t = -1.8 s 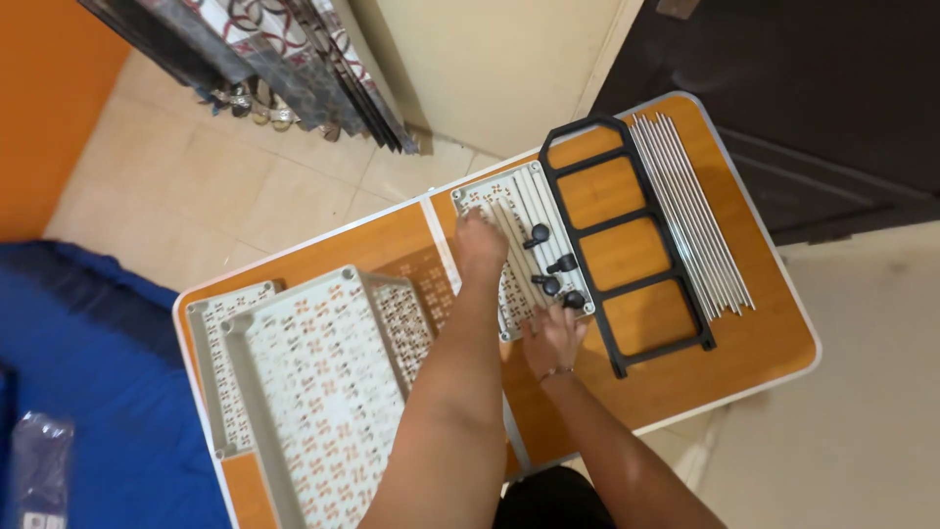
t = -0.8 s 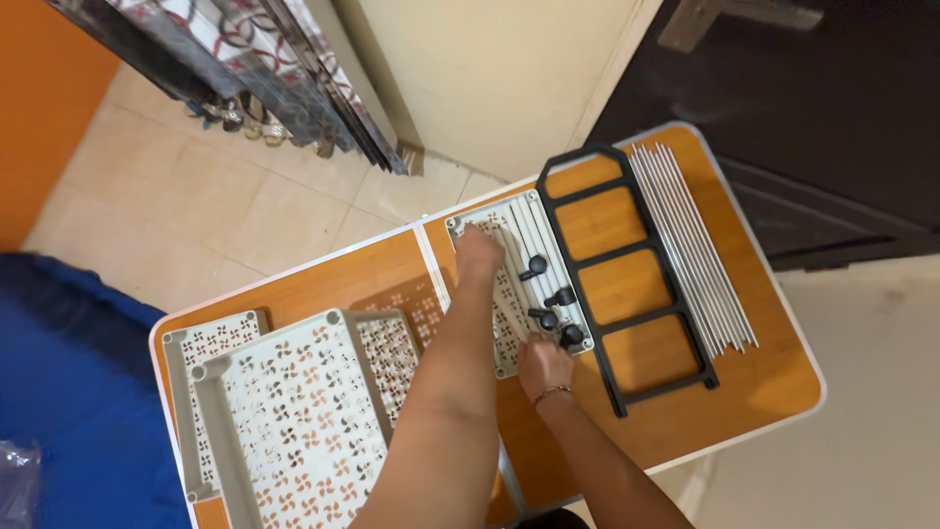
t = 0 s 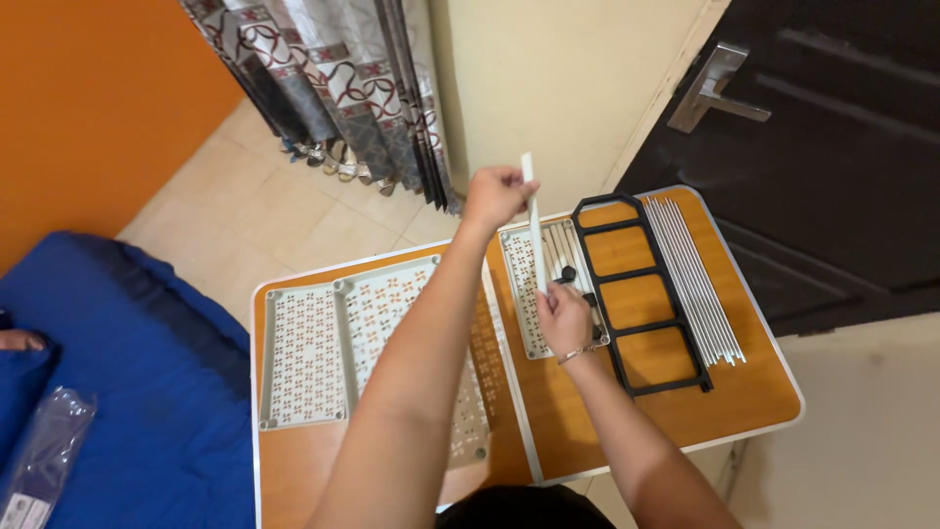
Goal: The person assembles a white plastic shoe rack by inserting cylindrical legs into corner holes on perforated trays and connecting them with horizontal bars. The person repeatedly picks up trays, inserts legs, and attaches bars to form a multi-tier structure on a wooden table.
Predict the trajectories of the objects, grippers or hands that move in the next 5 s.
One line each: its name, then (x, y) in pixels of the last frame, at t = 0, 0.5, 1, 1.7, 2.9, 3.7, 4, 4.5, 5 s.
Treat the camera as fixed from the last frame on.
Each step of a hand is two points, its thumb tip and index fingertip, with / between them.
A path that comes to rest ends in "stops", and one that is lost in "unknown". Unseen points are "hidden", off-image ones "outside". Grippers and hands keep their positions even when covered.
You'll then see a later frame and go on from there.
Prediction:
large white perforated rack tray: (394, 345) (394, 345) (426, 344) (427, 310) (427, 299) (424, 300) (428, 305) (421, 300) (420, 297)
white plastic tube leg: (535, 223) (411, 292) (300, 427) (294, 420) (331, 415) (328, 417) (331, 414) (335, 411) (334, 407)
left hand: (537, 182)/(530, 188) (391, 294)/(387, 280) (297, 415)/(292, 405) (291, 407)/(281, 397) (338, 414)/(321, 402) (336, 414)/(323, 403) (338, 411)/(326, 403) (344, 413)/(336, 405) (346, 411)/(338, 393)
right hand: (539, 293)/(546, 289) (456, 334)/(455, 321) (415, 479)/(406, 375) (408, 417)/(392, 353) (390, 412)/(390, 388) (391, 409)/(386, 395) (392, 409)/(389, 396) (389, 410)/(382, 398) (385, 411)/(382, 401)

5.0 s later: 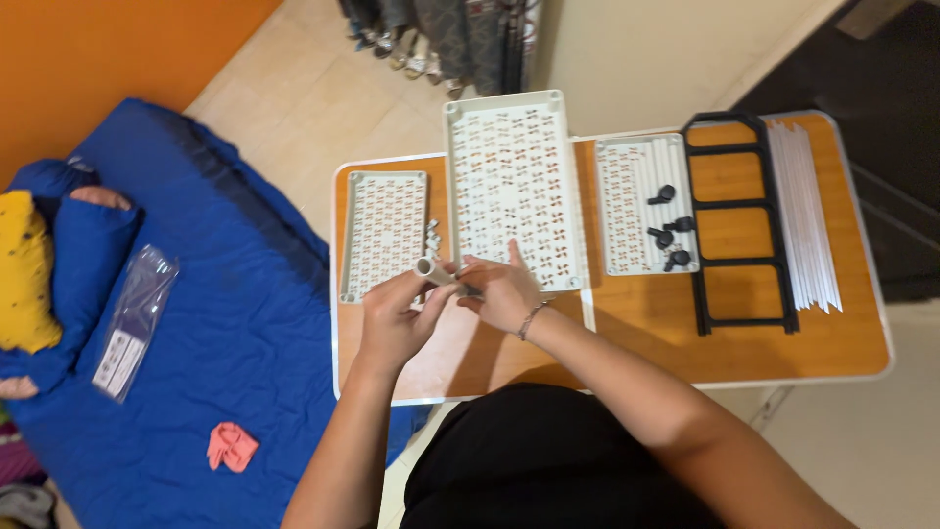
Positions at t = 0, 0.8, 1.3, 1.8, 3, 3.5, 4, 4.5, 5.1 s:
large white perforated rack tray: (515, 195) (525, 178) (533, 169) (533, 169) (533, 169) (533, 169) (533, 169) (529, 166) (525, 168)
white plastic tube leg: (444, 279) (452, 257) stops
white plastic tube leg: hidden hidden hidden (642, 202) (635, 208) (667, 156) (621, 198) (619, 234) (622, 234)
left hand: (454, 285)/(449, 266) (479, 313)/(460, 303) (614, 293)/(618, 276) (624, 234)/(616, 213) (631, 180)/(618, 179) (687, 142)/(672, 137) (619, 205)/(617, 190) (618, 240)/(617, 228) (624, 241)/(621, 231)
right hand: (463, 304)/(460, 294) (498, 298)/(500, 273) (641, 290)/(645, 276) (641, 270)/(647, 267) (635, 258)/(638, 260) (629, 238)/(638, 231) (564, 282)/(589, 221) (560, 273)/(575, 228) (560, 275)/(575, 231)

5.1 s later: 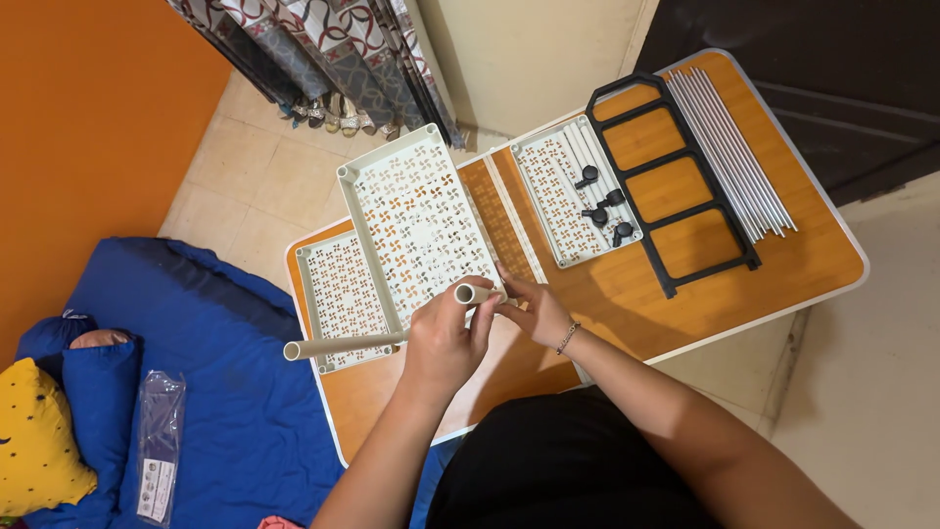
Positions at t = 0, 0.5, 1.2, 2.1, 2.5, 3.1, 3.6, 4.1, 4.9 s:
large white perforated rack tray: (419, 228) (418, 226) (417, 227) (418, 232) (420, 238) (417, 248) (422, 257) (428, 274) (442, 290)
white plastic tube leg: (483, 295) (488, 293) (486, 290) (310, 386) stops
left hand: (496, 296)/(486, 289) (498, 295)/(489, 285) (501, 296)/(497, 284) (487, 325)/(470, 299) (467, 357)/(453, 345) (453, 355)/(413, 332) (369, 341)/(347, 314) (345, 314)/(341, 277) (373, 311)/(370, 282)
right hand: (495, 310)/(499, 263) (496, 310)/(499, 262) (495, 311)/(492, 272) (498, 314)/(495, 272) (509, 224)/(502, 194) (441, 159)/(432, 135) (518, 220)/(518, 187) (549, 281)/(556, 261) (574, 284)/(583, 270)

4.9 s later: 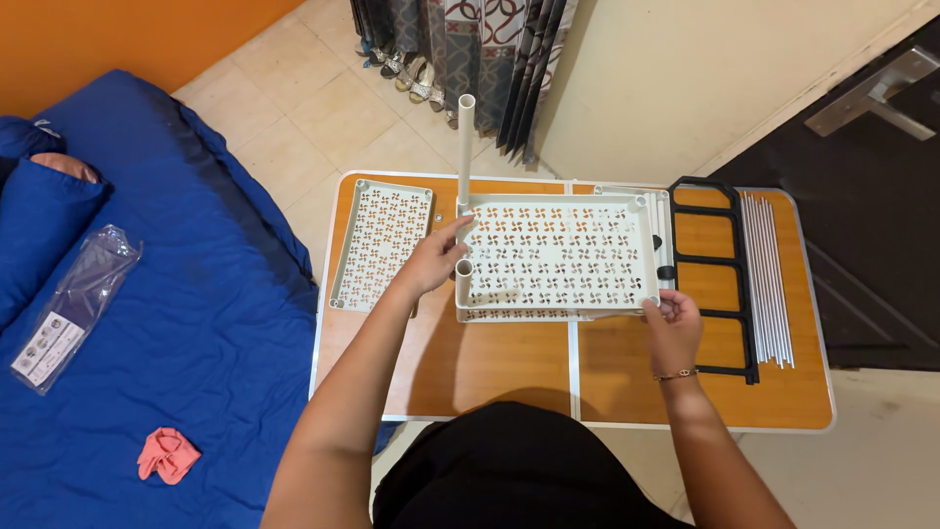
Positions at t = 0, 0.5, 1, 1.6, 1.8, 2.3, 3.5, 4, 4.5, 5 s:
large white perforated rack tray: (555, 254) (545, 249) (541, 248) (580, 232) (580, 232) (580, 232) (580, 232) (580, 232) (535, 258) (552, 272)
white plastic tube leg: hidden hidden hidden hidden hidden hidden (671, 241) (757, 165) (701, 225) (719, 202)
left hand: (467, 247)/(473, 220) (451, 243)/(457, 220) (431, 241)/(426, 222) (399, 280)/(408, 282) (473, 346)/(476, 347) (732, 211)/(727, 188) (635, 213)/(622, 207) (743, 162)/(736, 142) (639, 209)/(635, 202) (659, 176)/(656, 168)
right hand: (646, 302)/(658, 293) (632, 301)/(644, 292) (621, 297)/(633, 268) (642, 301)/(645, 291) (638, 307)/(644, 302) (638, 309)/(646, 302) (638, 289)/(641, 287) (665, 242)/(674, 235) (592, 238)/(620, 216) (589, 249)/(601, 207)

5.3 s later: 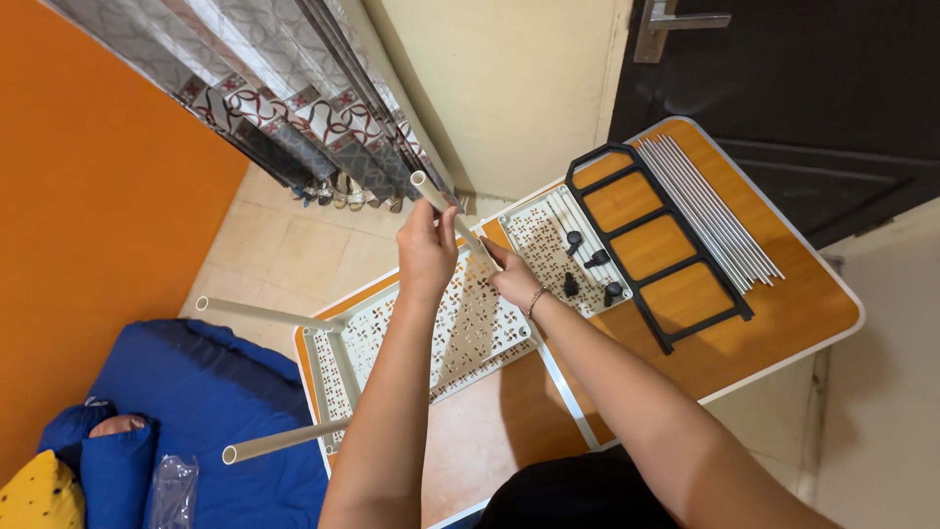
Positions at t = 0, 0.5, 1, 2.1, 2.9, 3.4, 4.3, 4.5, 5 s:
large white perforated rack tray: (438, 323) (428, 316) (416, 316) (414, 318) (413, 309) stops
white plastic tube leg: (452, 217) (447, 209) (445, 201) (432, 187) stops
small white tray holding casters and tubes: (566, 254) (566, 254) (566, 254) (566, 254) (566, 254) (553, 246) (569, 289) stops
left hand: (452, 208)/(445, 203) (463, 196)/(453, 187) (471, 197)/(460, 193) (473, 231)/(440, 199) (565, 253)/(552, 229) (570, 284)/(557, 273) (555, 275)/(546, 258) (555, 270)/(542, 253) (559, 262)/(541, 260)
right hand: (491, 278)/(480, 239) (495, 277)/(485, 237) (496, 278)/(484, 238) (501, 255)/(501, 236) (570, 309)/(572, 305) (579, 331)/(575, 311) (598, 373)/(602, 360) (599, 353)/(605, 343) (591, 346)/(598, 352)

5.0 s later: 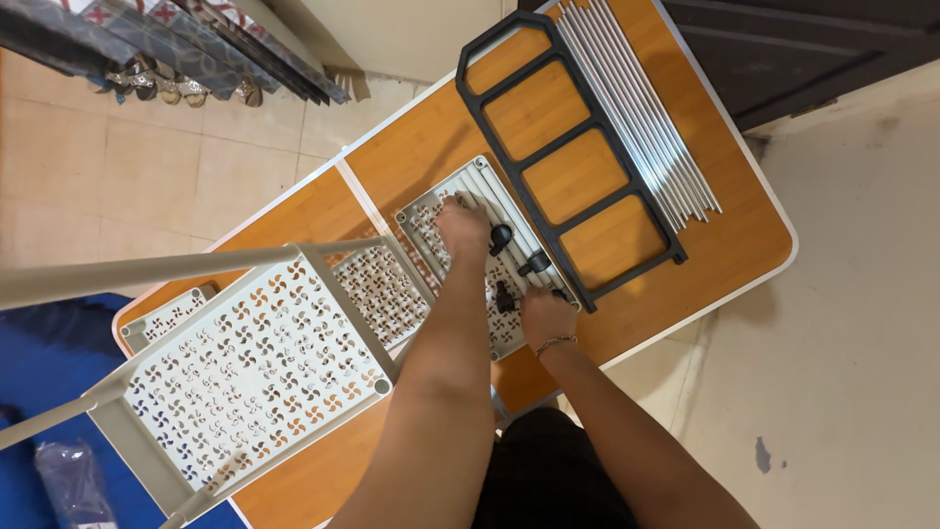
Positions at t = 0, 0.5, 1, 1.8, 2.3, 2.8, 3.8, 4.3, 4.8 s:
large white perforated rack tray: (242, 379) (242, 379) (242, 379) (267, 335) (275, 328) (286, 315) (280, 324) (291, 320) (289, 326)
white plastic tube leg: (499, 260) (492, 259) (404, 422) hidden hidden hidden hidden hidden hidden
left hand: (479, 207)/(458, 205) (470, 209)/(457, 210) (477, 167)/(460, 156) (304, 350)/(284, 339) (357, 334)/(337, 327) (387, 363)/(357, 350) (379, 352)/(364, 350) (387, 353)/(368, 347) (389, 370)/(373, 354)
right hand: (524, 299)/(533, 304) (519, 297)/(524, 299) (508, 274)/(514, 266) (405, 311)/(418, 238) (412, 304)/(416, 257) (431, 293)/(429, 277) (429, 300)/(425, 283) (439, 298)/(432, 280) (439, 302)/(437, 293)

